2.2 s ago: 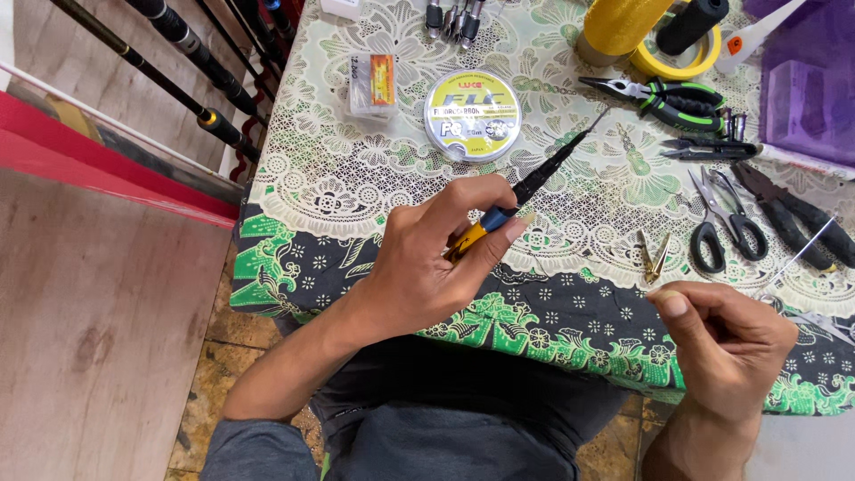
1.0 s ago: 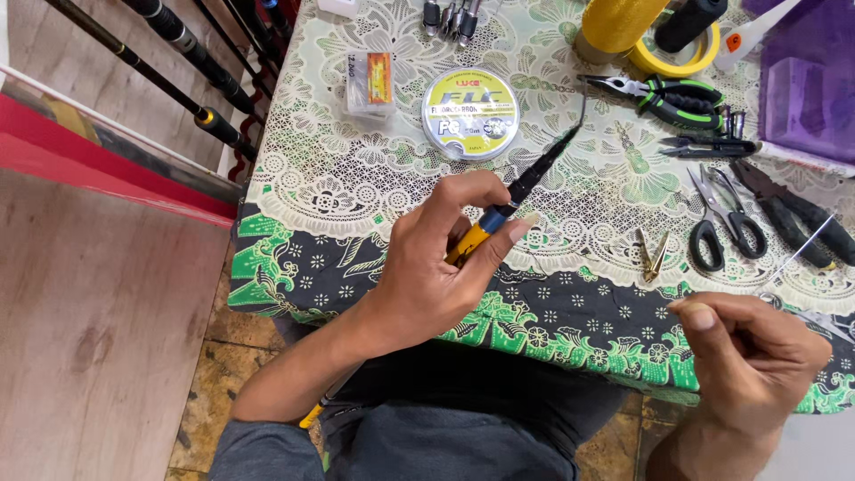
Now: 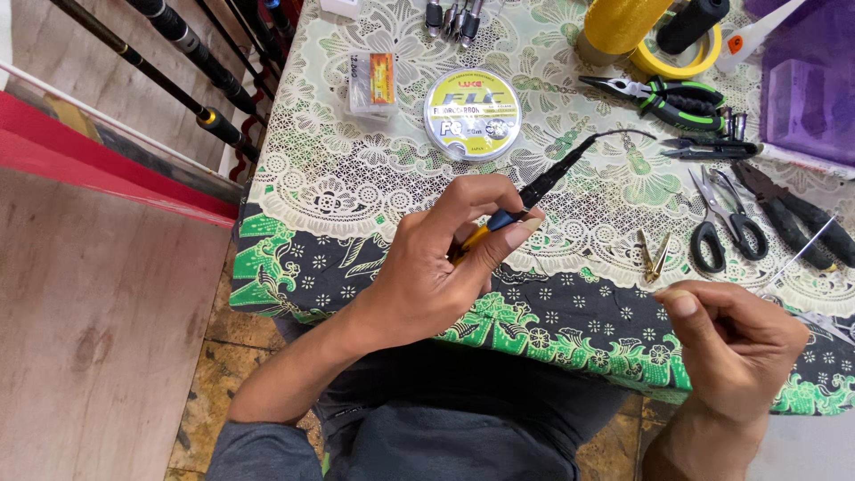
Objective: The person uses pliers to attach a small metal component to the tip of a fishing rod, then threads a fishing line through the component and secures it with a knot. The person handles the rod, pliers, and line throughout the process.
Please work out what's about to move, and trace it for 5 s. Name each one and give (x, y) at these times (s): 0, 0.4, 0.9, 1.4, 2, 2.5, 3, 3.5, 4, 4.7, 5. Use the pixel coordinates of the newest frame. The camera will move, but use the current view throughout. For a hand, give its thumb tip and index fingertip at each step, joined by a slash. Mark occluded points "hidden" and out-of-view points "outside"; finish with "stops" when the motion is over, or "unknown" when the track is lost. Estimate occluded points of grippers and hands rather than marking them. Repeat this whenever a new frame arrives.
black and yellow telescopic fishing rod: (516, 207) (517, 212) (519, 205) (520, 211) (519, 217) (527, 221) (529, 222) (530, 220) (539, 222) (543, 229) (544, 229)
left hand: (524, 238)/(514, 212) (531, 250)/(511, 217) (526, 228)/(523, 211) (530, 240)/(526, 213) (535, 254)/(507, 188) (548, 257)/(524, 239) (559, 260)/(558, 235) (564, 235)/(559, 238) (569, 233)/(559, 240) (553, 243)/(565, 230) (553, 243)/(565, 227)
right hand: (677, 293)/(674, 287) (674, 295)/(669, 292) (671, 291)/(666, 291) (662, 290)/(662, 285) (660, 290)/(660, 285) (659, 288)/(653, 285) (643, 290)/(643, 284) (641, 285)/(638, 282) (663, 269)/(646, 238) (586, 261)/(572, 238) (586, 259)/(572, 237)

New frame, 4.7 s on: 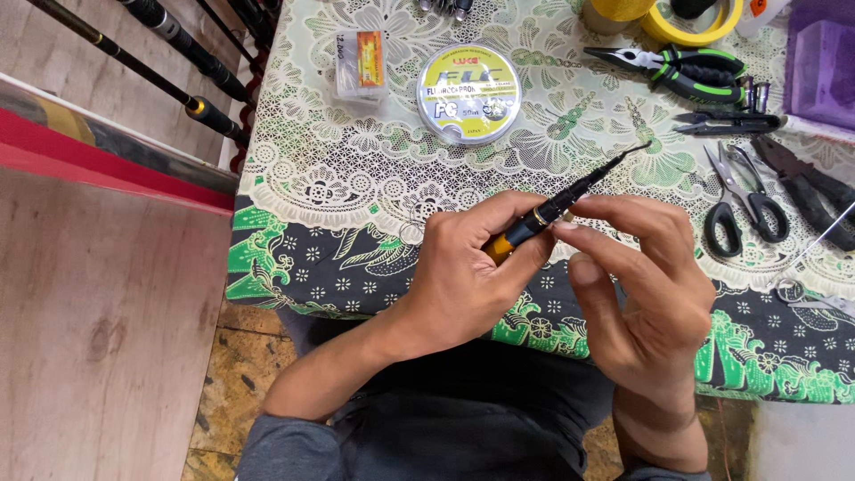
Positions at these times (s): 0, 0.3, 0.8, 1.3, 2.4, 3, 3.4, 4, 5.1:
black and yellow telescopic fishing rod: (534, 220) (536, 221) (533, 221) (502, 207) (467, 195) (451, 190) (451, 190) (457, 197) (474, 203)
thin metal needle tool: (820, 237) (820, 237) (820, 237) hidden (607, 136) (547, 138) (544, 141) (595, 174) (556, 249)
left hand: (545, 235)/(558, 221) (545, 235)/(558, 218) (545, 234)/(555, 213) (533, 213)/(527, 211) (501, 195)/(493, 190) (485, 188)/(477, 184) (488, 187)/(480, 182) (493, 196)/(485, 193) (492, 210)/(490, 191)
right hand: (578, 256)/(564, 231) (578, 254)/(564, 229) (574, 260)/(554, 228) (815, 220)/(812, 195) (614, 138)/(622, 145) (527, 134)/(533, 143) (524, 137)/(532, 146) (610, 183)/(619, 196) (580, 268)/(595, 264)

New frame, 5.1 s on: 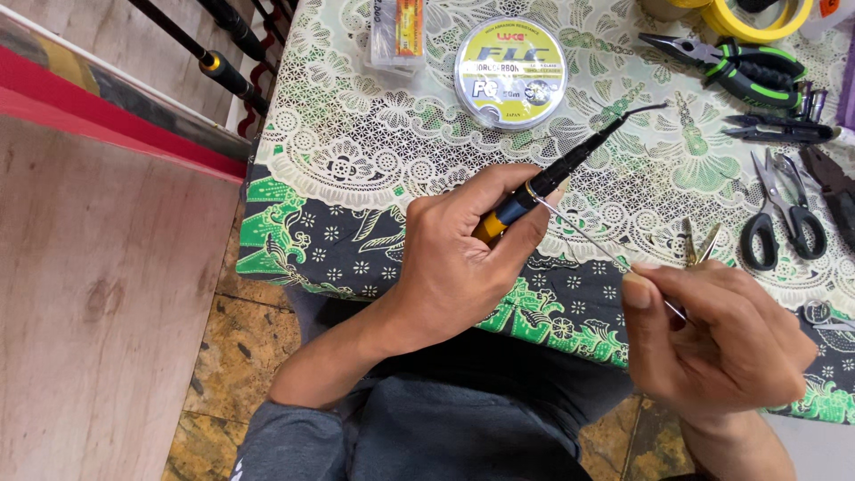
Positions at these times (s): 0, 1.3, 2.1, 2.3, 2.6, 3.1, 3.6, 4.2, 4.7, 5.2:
black and yellow telescopic fishing rod: (526, 196) (578, 239) (627, 257) (623, 255) (605, 240) (601, 236) (603, 230) (596, 228) (606, 239) (610, 241)
thin metal needle tool: (608, 254) outside stops
left hand: (546, 207)/(546, 186) (618, 250)/(603, 239) (667, 286)/(646, 287) (662, 282)/(650, 280) (644, 267)/(632, 266) (635, 299)/(612, 248) (622, 266)/(583, 249) (597, 259)/(587, 212) (604, 265)/(601, 234) (613, 263)/(615, 236)
right hand: (633, 277)/(648, 273) outside (784, 298)/(763, 256) (741, 356)/(676, 219) (669, 304)/(643, 273) (681, 299)/(662, 298) stops

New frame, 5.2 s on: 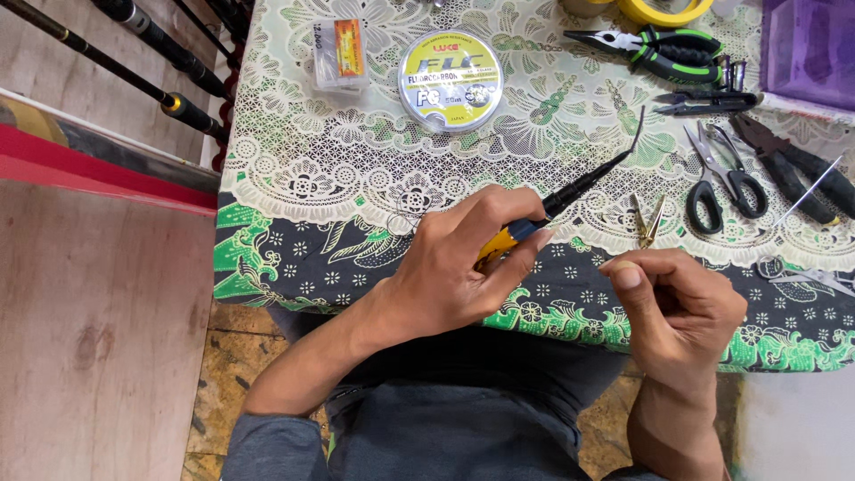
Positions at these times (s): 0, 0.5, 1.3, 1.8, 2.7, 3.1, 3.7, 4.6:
black and yellow telescopic fishing rod: (537, 218) (538, 217) (538, 219) (539, 221) (550, 224) (555, 228) (552, 228) (530, 219)
thin metal needle tool: (810, 191) (810, 191) (810, 191) (810, 191) (810, 191) (810, 191) (810, 191) (796, 202)
left hand: (545, 238)/(538, 212) (541, 235)/(540, 215) (545, 250)/(532, 200) (565, 263)/(563, 216) (580, 240)/(574, 241) (582, 240)/(575, 238) (570, 242)/(570, 229) (559, 226)/(550, 229)
right hand: (622, 261)/(610, 266) (629, 265)/(619, 273) (617, 260)/(607, 265) (616, 262)/(608, 267) (621, 257)/(614, 265) (613, 270)/(597, 247) (592, 257)/(580, 230) (792, 214)/(798, 244)

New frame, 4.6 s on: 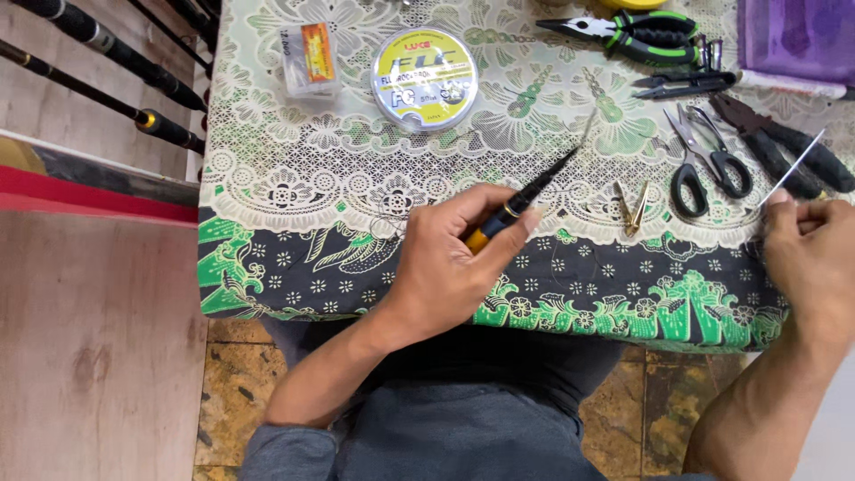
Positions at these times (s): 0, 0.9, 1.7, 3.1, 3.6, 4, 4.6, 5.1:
black and yellow telescopic fishing rod: (506, 214) (518, 228) (505, 223) (486, 207) stops
thin metal needle tool: (783, 178) (705, 133) (456, 115) (631, 260) (557, 257) (553, 257) (552, 257) (602, 266)
left hand: (534, 220)/(527, 222) (541, 236)/(537, 227) (526, 230)/(522, 216) (509, 217)/(507, 216) (515, 216)/(510, 216) stops
right hand: (779, 189)/(786, 220) (716, 137)/(716, 161) (474, 117)/(491, 121) (663, 264)/(664, 258) (599, 267)/(607, 268) (598, 266)/(608, 266) (596, 265)/(603, 269) (635, 273)/(641, 279)

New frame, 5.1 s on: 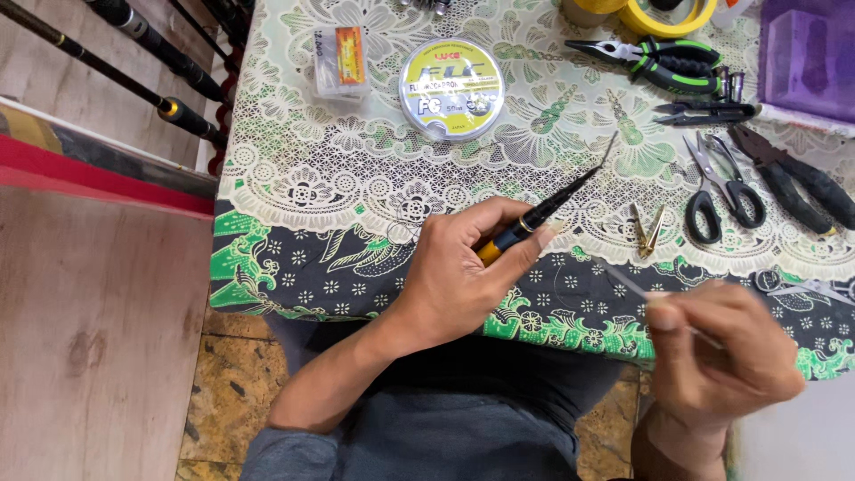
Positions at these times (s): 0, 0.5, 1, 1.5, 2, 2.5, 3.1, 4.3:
thin metal needle tool: (641, 293) (849, 227) (816, 214) (845, 195) stops
gold metal nail clipper: (645, 234) (645, 234) (645, 234) (645, 234) (650, 228) (713, 194) (767, 192) (703, 236)
left hand: (549, 236)/(540, 238) (550, 235)/(539, 240) (552, 232)/(539, 240) (559, 235)/(544, 243) (560, 235)/(547, 243) (560, 239)/(548, 247) (547, 237)/(552, 195) (564, 275)/(567, 224)
right hand: (658, 298)/(663, 305) (830, 233)/(826, 250) (788, 219)/(780, 243) (730, 214)/(750, 219) (641, 232)/(667, 216) (695, 210)/(711, 214) (756, 210)/(776, 217) (705, 255)/(705, 262)

